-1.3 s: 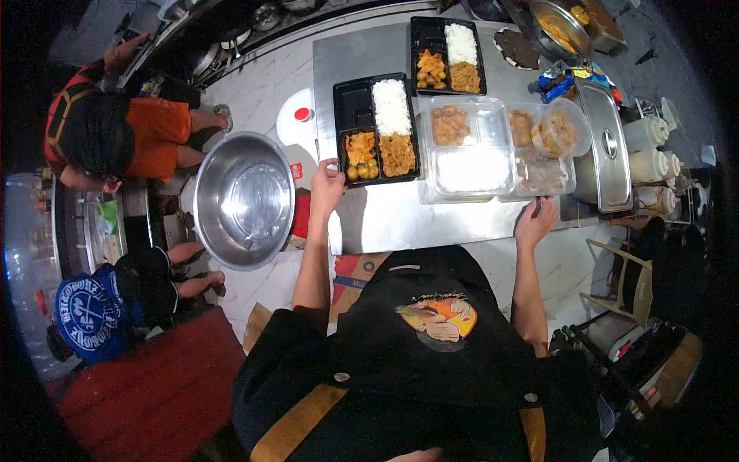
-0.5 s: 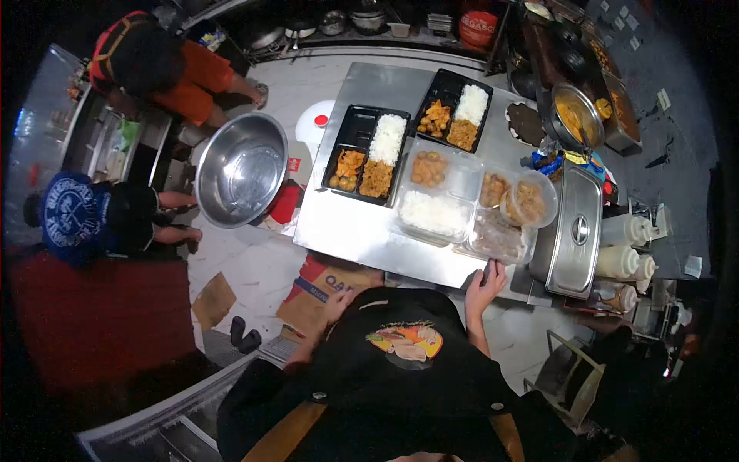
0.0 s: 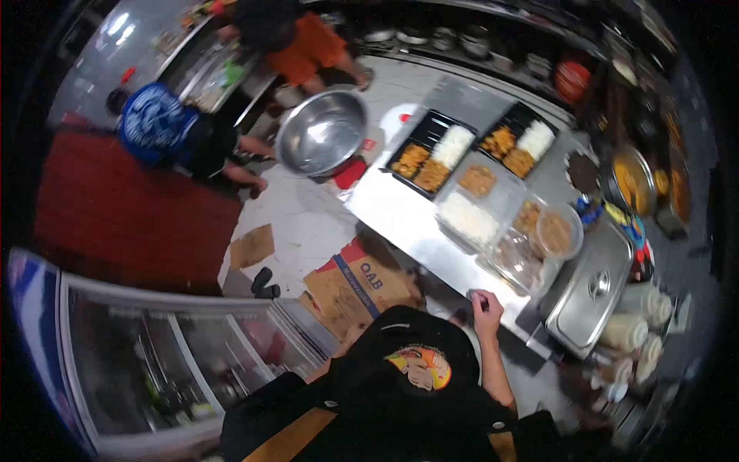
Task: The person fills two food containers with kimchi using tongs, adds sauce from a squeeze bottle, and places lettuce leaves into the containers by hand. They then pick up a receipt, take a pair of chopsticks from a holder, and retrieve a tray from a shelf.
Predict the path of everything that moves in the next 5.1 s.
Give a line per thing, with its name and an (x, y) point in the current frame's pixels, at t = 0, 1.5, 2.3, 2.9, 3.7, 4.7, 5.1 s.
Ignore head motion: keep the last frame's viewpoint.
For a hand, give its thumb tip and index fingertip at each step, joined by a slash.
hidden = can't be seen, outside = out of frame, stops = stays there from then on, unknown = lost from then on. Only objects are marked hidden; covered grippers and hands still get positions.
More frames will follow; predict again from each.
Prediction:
left hand: (366, 318)/(369, 320) (257, 411)/(252, 421) (237, 412)/(240, 414) (350, 334)/(350, 331) (468, 307)/(469, 307) (427, 234)/(426, 241) (439, 203)/(439, 196)
right hand: (476, 291)/(477, 290) (248, 416)/(248, 414) (272, 399)/(272, 397) (536, 338)/(535, 334) (491, 336)/(494, 336) (451, 301)/(447, 304) (460, 287)/(456, 293)

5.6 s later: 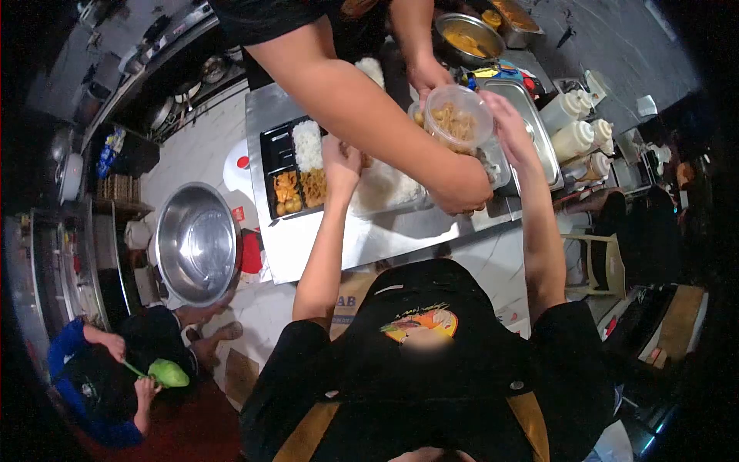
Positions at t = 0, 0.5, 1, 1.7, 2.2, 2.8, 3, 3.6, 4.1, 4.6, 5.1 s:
black compartment food tray: (372, 72) (372, 72) (372, 72) (372, 72) (372, 72) (372, 72) (372, 72) (378, 113) (413, 157) stops
steel pan lid: (529, 131) (529, 131) (529, 131) (529, 131) (529, 131) (529, 131) (529, 131) (529, 131) (529, 131) (529, 126) (409, 90)
left hand: (356, 137)/(353, 130) (341, 209)/(342, 203) (346, 220)/(352, 219) (329, 216)/(342, 218) (322, 231)/(335, 251) (320, 244)/(325, 257) (312, 251)/(321, 262) (312, 256)/(322, 269) (373, 161)/(380, 177) (375, 187)/(386, 200) (348, 157)/(361, 169)
right hand: (488, 98)/(481, 93) (441, 210)/(439, 213) (438, 193)/(435, 195) (433, 181)/(430, 187) (442, 193)/(440, 193) (438, 203)/(434, 204) (410, 182)/(410, 182) (420, 124)/(421, 125) (497, 136)/(502, 138) (531, 116)/(532, 114) (405, 79)/(406, 76)

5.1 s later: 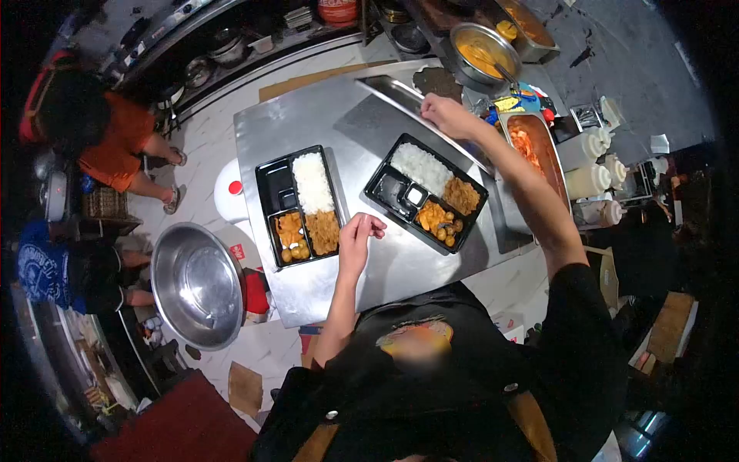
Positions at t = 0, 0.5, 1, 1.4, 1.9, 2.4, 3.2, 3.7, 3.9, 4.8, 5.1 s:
black compartment food tray: (426, 193) (426, 193) (426, 193) (434, 206) (437, 209) (437, 212) (440, 212) stops
metal tongs: (540, 190) (540, 190) (536, 187) (567, 201) (551, 190) (564, 201) (583, 192) (554, 204) (474, 235) (574, 211) (556, 201)
left hand: (365, 213)/(378, 223) (365, 218)/(375, 228) (375, 191)/(361, 183) (382, 222)/(367, 213) (386, 230)/(370, 223) (389, 237)/(372, 229) (392, 238)/(377, 231) stops
right hand: (425, 112)/(425, 107) (450, 125)/(455, 120) (539, 206)/(546, 197) (574, 218)/(578, 210) (555, 204)/(558, 201) (574, 218)/(578, 213) (589, 213)/(589, 209) (572, 235)/(570, 227) (498, 253)/(499, 243) (584, 235)/(587, 225) (565, 219)/(568, 216)

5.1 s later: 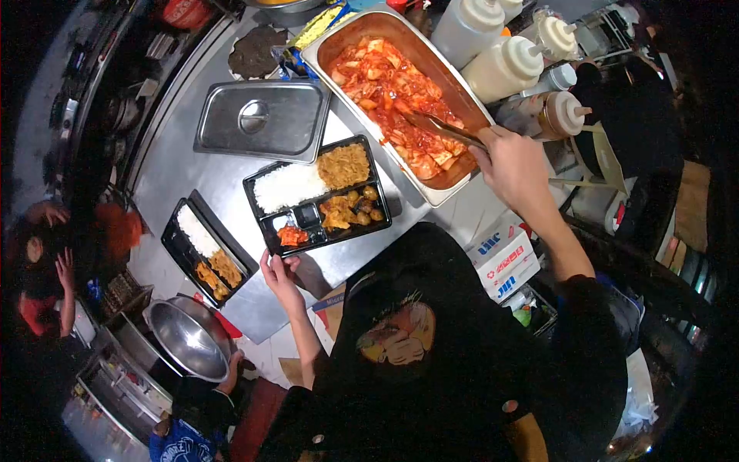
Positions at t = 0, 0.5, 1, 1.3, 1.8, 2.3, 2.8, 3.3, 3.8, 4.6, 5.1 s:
metal tongs: (448, 131) (467, 128) (353, 232) (304, 261) (295, 252) (452, 227) (448, 187) (450, 181) (428, 142) (458, 154) (451, 163)
left hand: (275, 254)/(269, 246) (273, 253)/(269, 244) (274, 254)/(271, 243) (273, 254)/(271, 242) (274, 254)/(271, 242) (274, 253)/(268, 243) (259, 252)/(256, 242) (254, 243)/(254, 232) (258, 247)/(255, 238) (263, 252)/(261, 243) (261, 254)/(262, 242)
right hand: (478, 148)/(487, 140) (510, 160)/(515, 149) (397, 263)/(403, 243) (329, 273)/(335, 258) (322, 262)/(330, 256) (483, 265)/(494, 246) (477, 218)/(488, 198) (485, 216)/(493, 199) (459, 158)/(470, 151) (495, 186)/(500, 173) (496, 212)/(496, 197)

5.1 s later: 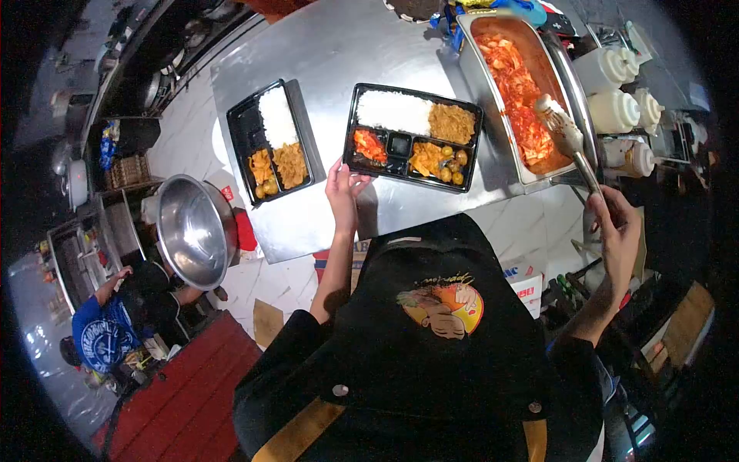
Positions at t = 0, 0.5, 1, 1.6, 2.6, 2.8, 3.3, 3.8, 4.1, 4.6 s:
black compartment food tray: (269, 142) (269, 142) (269, 142) (272, 142) (288, 165) (292, 174) stops
metal tongs: (573, 148) (400, 171) (390, 168) (386, 157) (440, 166) (516, 153) (573, 159) (576, 150) (583, 132) (524, 116)
left hand: (344, 163)/(347, 155) (345, 165)/(347, 154) (271, 194)/(269, 189) (237, 181)/(242, 174) (238, 176)/(238, 166) (241, 162)/(245, 154) (256, 155)/(262, 143) (243, 196)/(238, 188) (250, 219)/(245, 213) (254, 220)/(249, 211)
right hand: (594, 195)/(592, 188) (426, 190)/(434, 179) (415, 183)/(424, 175) (411, 173)/(419, 163) (462, 192)/(474, 181) (543, 192)/(553, 180) (593, 178)/(599, 166) (602, 169)/(606, 166) (612, 166)/(615, 159) (567, 162)/(568, 148)

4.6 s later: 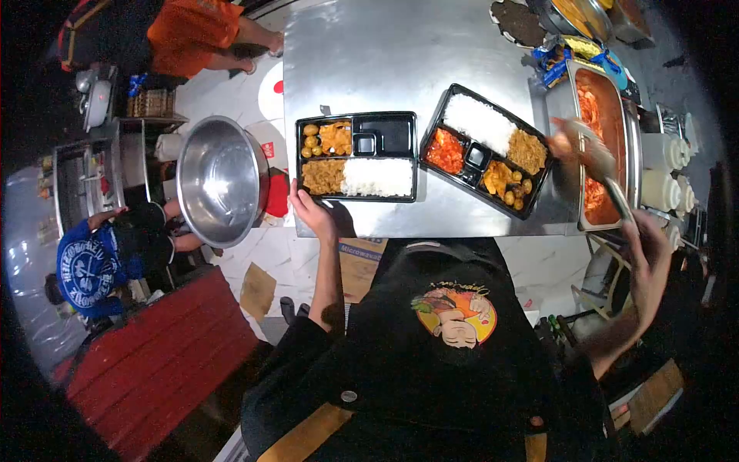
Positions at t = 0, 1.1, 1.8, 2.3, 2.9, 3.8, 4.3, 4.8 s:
metal tongs: (606, 176) (634, 228) (626, 192) (611, 188) (637, 202) (648, 206) (565, 142) (416, 147)
right hand: (628, 226)/(631, 214) (643, 252)/(652, 242) (644, 223)/(645, 217) (637, 221)/(638, 210) (651, 235)/(654, 228) (657, 249)/(657, 245) (608, 202)/(614, 182) (448, 161)/(454, 147)

